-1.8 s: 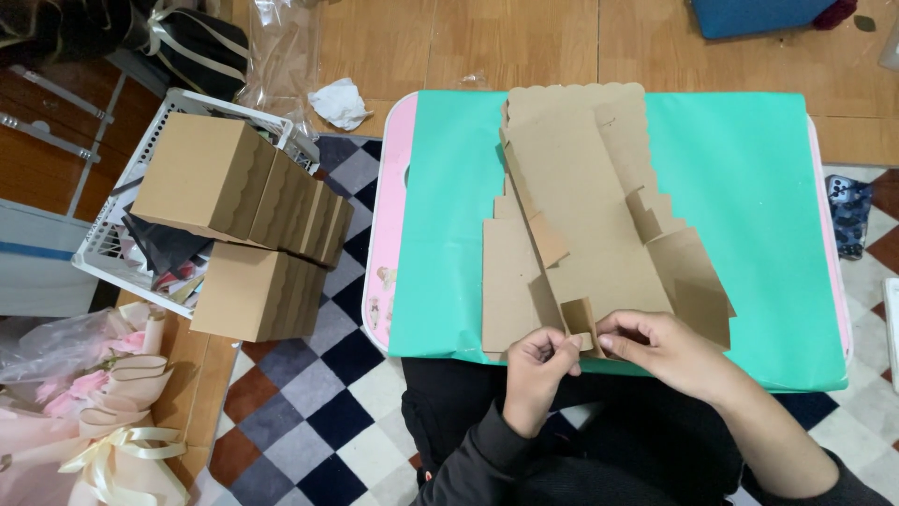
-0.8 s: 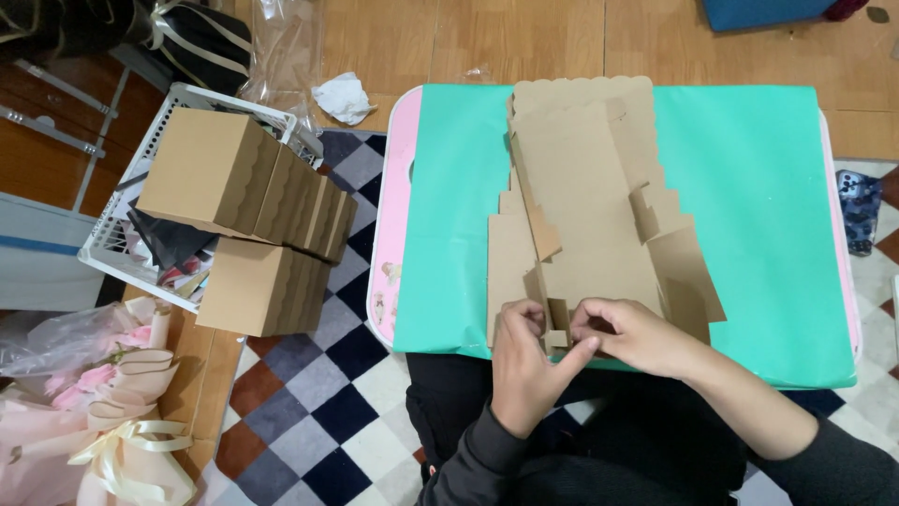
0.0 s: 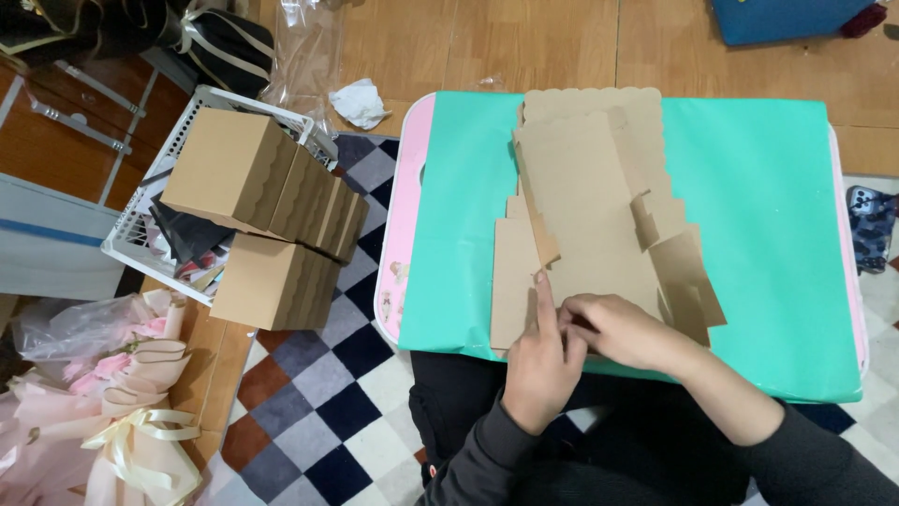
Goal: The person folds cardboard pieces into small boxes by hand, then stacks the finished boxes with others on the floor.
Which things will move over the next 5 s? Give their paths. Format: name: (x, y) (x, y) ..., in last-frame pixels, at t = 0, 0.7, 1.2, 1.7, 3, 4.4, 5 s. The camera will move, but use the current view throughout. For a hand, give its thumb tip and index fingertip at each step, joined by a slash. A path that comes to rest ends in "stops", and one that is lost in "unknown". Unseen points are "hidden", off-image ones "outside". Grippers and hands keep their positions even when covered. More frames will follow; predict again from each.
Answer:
brown scalloped cardboard box: (600, 236) (622, 249) (622, 244) (623, 239) (609, 250) (611, 242) (606, 242)
left hand: (570, 330)/(541, 275) (649, 356)/(636, 305) (649, 362)/(633, 349) (648, 359)/(637, 336) (640, 359)/(638, 350) (667, 348)/(660, 350) (649, 352)/(646, 352)
right hand: (573, 332)/(571, 339) (701, 349)/(692, 351) (668, 344)/(664, 365) (635, 347)/(636, 356) (656, 348)/(675, 371) (676, 358)/(686, 366) (683, 355)/(697, 367)

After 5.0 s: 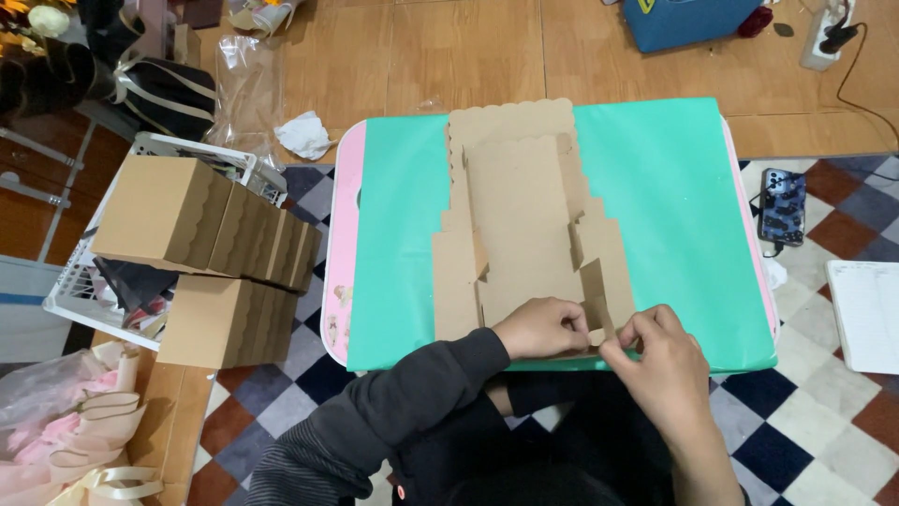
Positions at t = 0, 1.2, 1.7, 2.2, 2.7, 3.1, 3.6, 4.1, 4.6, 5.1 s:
brown scalloped cardboard box: (530, 245) (532, 241) (540, 244) (538, 245) (540, 264) (532, 268) (535, 263) stops
left hand: (585, 344)/(582, 345) (601, 337)/(596, 340) (609, 340)/(604, 326) (599, 327)/(588, 311) (495, 301)/(468, 281) (511, 330)/(456, 291) (477, 317)/(449, 280) (457, 350)/(469, 282) (519, 367)/(490, 368) (525, 391)/(520, 349)
right hand: (614, 344)/(628, 353) (614, 329)/(627, 346) (608, 345)/(613, 327) (623, 344)/(633, 353) (623, 345)/(630, 360) (624, 348)/(634, 390) (649, 303)/(636, 278) (684, 335)/(616, 276) (590, 375)/(612, 351) (600, 380)/(603, 334)

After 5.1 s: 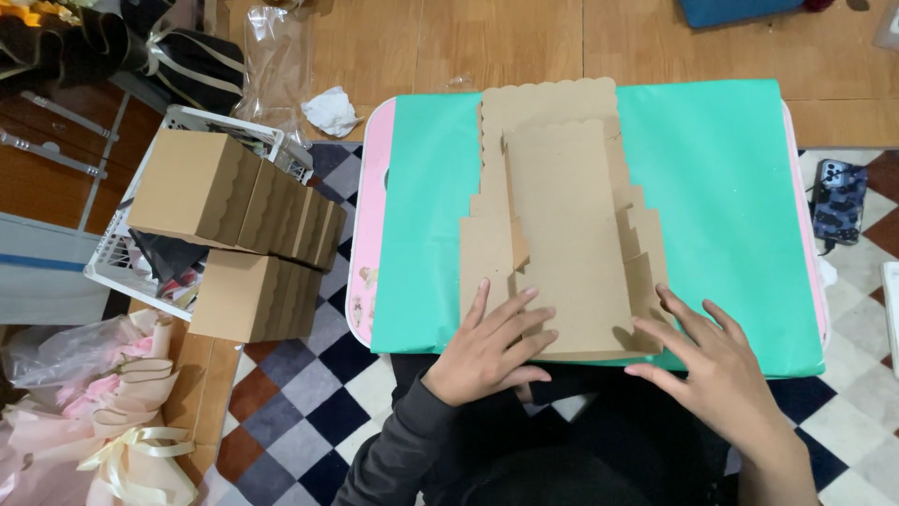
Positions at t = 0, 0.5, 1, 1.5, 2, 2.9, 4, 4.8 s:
brown scalloped cardboard box: (573, 242) (573, 242) (571, 248) (586, 263) (528, 261) (576, 291) (599, 282) (590, 277)
left hand: (554, 378)/(550, 336) (528, 336)/(503, 287) (529, 289)/(511, 267) (510, 297)/(497, 291) (478, 250)/(470, 227) (521, 298)/(523, 261) (513, 277)/(527, 259) (506, 252)/(519, 257)
right hand: (632, 372)/(639, 324) (651, 349)/(664, 309) (514, 231)/(521, 228) (543, 276)/(543, 272) (568, 307)/(588, 257) (626, 281)/(627, 270) (531, 306)/(535, 305) (528, 323)/(535, 333)

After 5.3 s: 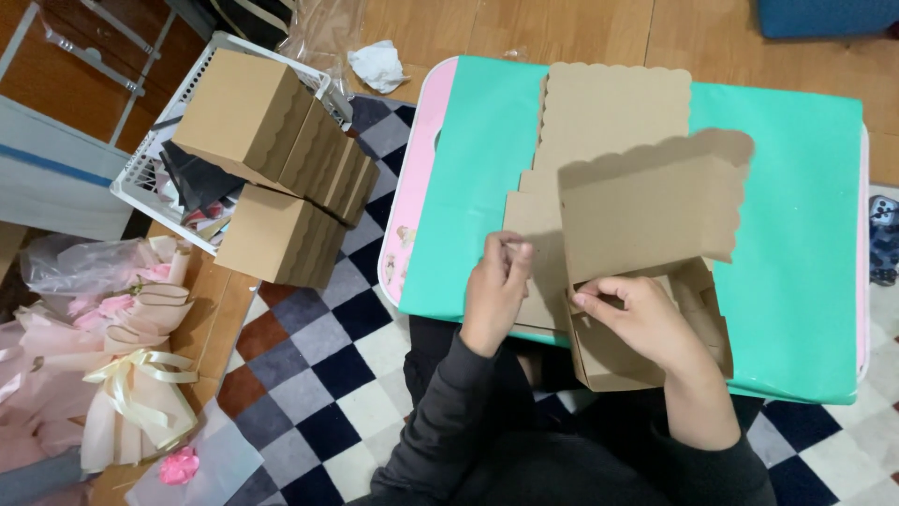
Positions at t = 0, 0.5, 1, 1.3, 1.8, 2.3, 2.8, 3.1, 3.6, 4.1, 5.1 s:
brown scalloped cardboard box: (643, 264) (649, 263) (668, 268) (673, 272) (673, 276) (671, 271) (672, 272) (667, 270) (664, 258) (658, 263) (604, 241)
left hand: (522, 246)/(519, 245) (560, 305)/(556, 306) (576, 308)/(563, 313) (579, 311)/(567, 316) (579, 310)/(567, 319) (579, 310)/(570, 315) (586, 316)/(576, 318) (602, 311)/(563, 295) (593, 301)/(575, 244) (577, 289)/(571, 269) (651, 271)/(640, 278)
right hand: (576, 299)/(572, 304) (588, 291)/(586, 289) (602, 293)/(602, 300) (607, 297)/(605, 303) (610, 301)/(609, 306) (609, 299)/(608, 294) (599, 308)/(599, 303) (599, 305)/(599, 300) (594, 293)/(594, 295) (603, 297)/(606, 297) (672, 304)/(658, 300)

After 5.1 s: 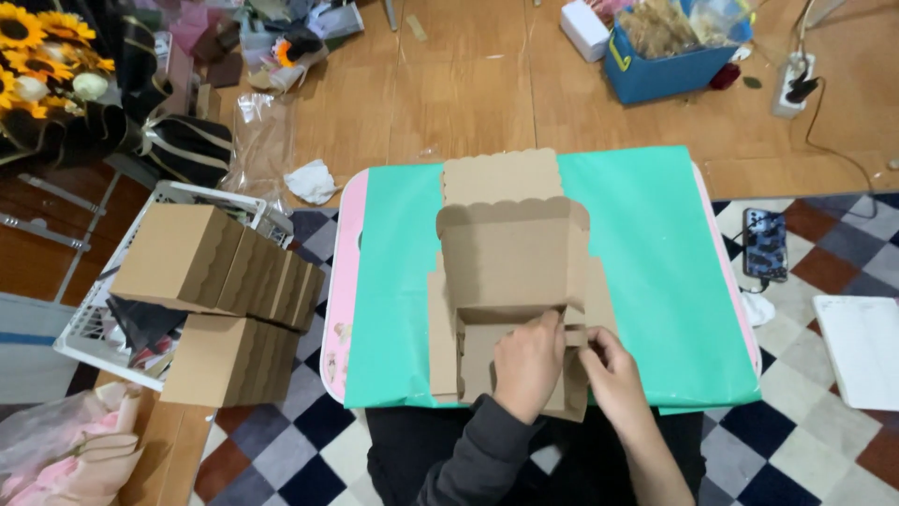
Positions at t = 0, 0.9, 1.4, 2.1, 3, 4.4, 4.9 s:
brown scalloped cardboard box: (515, 306) (520, 319) (518, 348) (533, 312) (534, 309) (543, 312) (536, 315)
left hand: (557, 325)/(551, 333) (564, 342)/(557, 351) (561, 344)/(564, 344) (569, 337)/(579, 347) (569, 337)/(581, 348) (587, 380)/(589, 364) (470, 327)/(439, 282)
right hand: (586, 350)/(574, 349) (573, 336)/(590, 357) (571, 350)/(585, 362) (565, 340)/(580, 349) (577, 342)/(596, 311) (594, 343)/(596, 359) (580, 326)/(615, 362)

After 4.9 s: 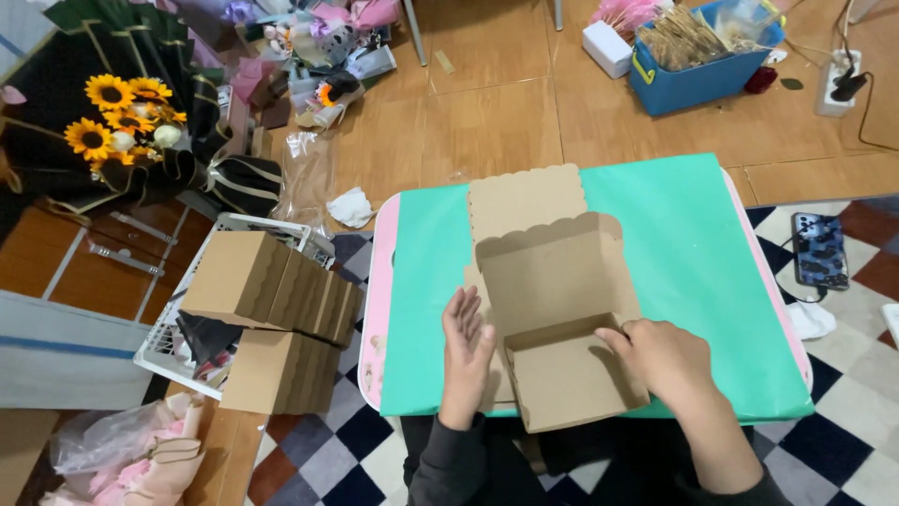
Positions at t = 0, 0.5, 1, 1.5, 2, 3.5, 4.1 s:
brown scalloped cardboard box: (558, 320) (554, 330) (557, 335) (550, 343) (567, 361) (597, 357) (599, 352)
left hand: (489, 329)/(462, 289) (497, 310)/(465, 270) (493, 321)/(477, 285) (489, 317)/(487, 298) (540, 351)/(541, 342) (568, 379)/(564, 366) (569, 376)/(563, 364)
right hand: (601, 330)/(639, 365) (677, 285)/(667, 273) (622, 281)/(625, 266) (596, 330)/(585, 341) (582, 327)/(586, 338) (596, 372)/(593, 366) (589, 370)/(588, 363)

